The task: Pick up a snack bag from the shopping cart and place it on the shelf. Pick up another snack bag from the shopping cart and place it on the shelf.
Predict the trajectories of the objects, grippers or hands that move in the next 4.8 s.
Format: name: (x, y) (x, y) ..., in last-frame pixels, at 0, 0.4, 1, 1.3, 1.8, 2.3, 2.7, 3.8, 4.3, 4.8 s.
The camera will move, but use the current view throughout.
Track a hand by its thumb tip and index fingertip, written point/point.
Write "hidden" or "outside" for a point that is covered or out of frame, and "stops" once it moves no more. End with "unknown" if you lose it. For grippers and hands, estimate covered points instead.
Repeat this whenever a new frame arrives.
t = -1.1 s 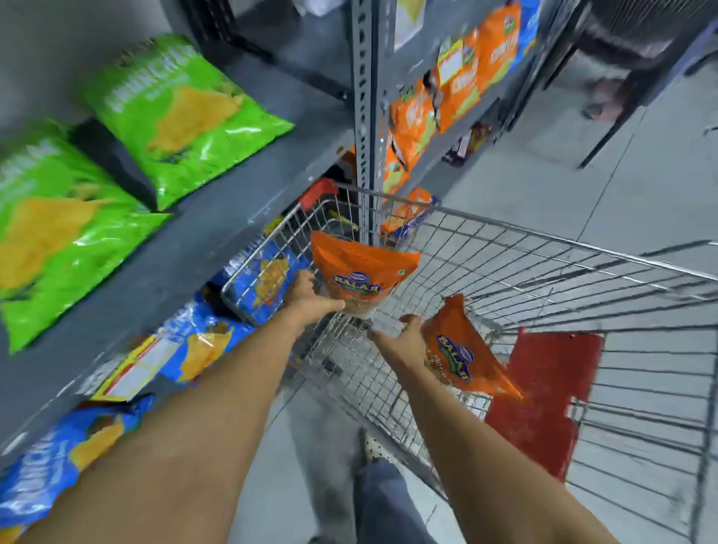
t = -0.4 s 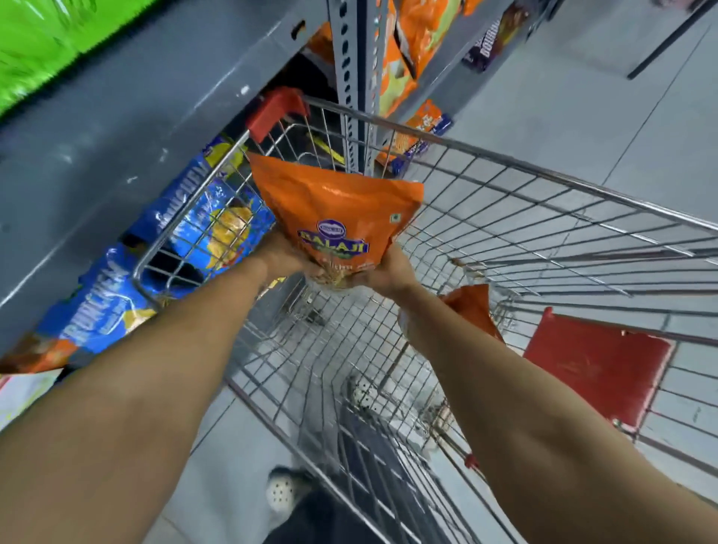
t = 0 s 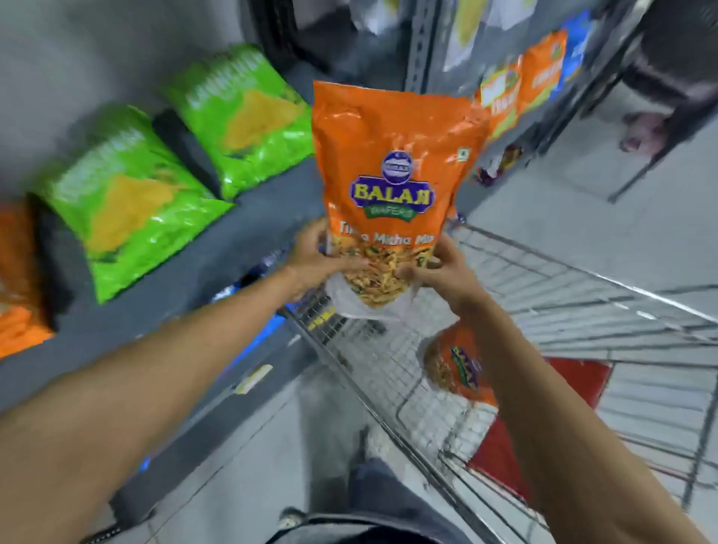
orange Balaji Tikha Mitha Mix snack bag: (460, 365) (460, 365) (460, 365) (460, 365) (460, 365) (460, 365) (460, 365) (419, 84) hidden hidden
left hand: (365, 268)/(350, 232) outside unknown
right hand: (397, 278)/(408, 243) (147, 91)/outside unknown

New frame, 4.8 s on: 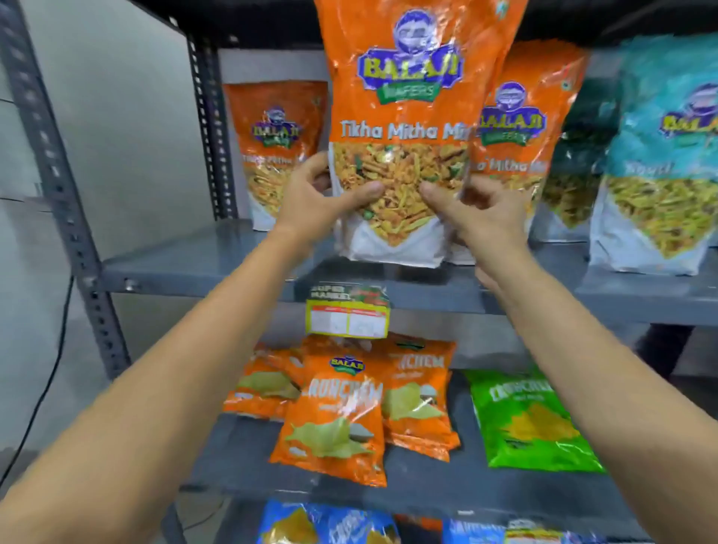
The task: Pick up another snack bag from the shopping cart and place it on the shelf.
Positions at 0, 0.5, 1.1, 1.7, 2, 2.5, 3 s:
orange Balaji Tikha Mitha Mix snack bag: (518, 140) (518, 140) (518, 140) (518, 140) (518, 140) (443, 150) (446, 150)
orange Balaji Tikha Mitha Mix snack bag: (406, 118) (315, 145) (291, 142) (265, 142) stops
left hand: (381, 188)/(363, 165) (296, 195)/(285, 176) (262, 193)/(251, 175) (240, 187)/(223, 177) (425, 220)/(402, 196) (416, 215)/(397, 193) (420, 206)/(374, 173)
right hand: (421, 188)/(431, 198) (332, 190)/(349, 205) (320, 207)/(333, 199) (342, 219)/(352, 225) (503, 203)/(516, 195) (474, 216)/(477, 199) (460, 212)/(484, 185)

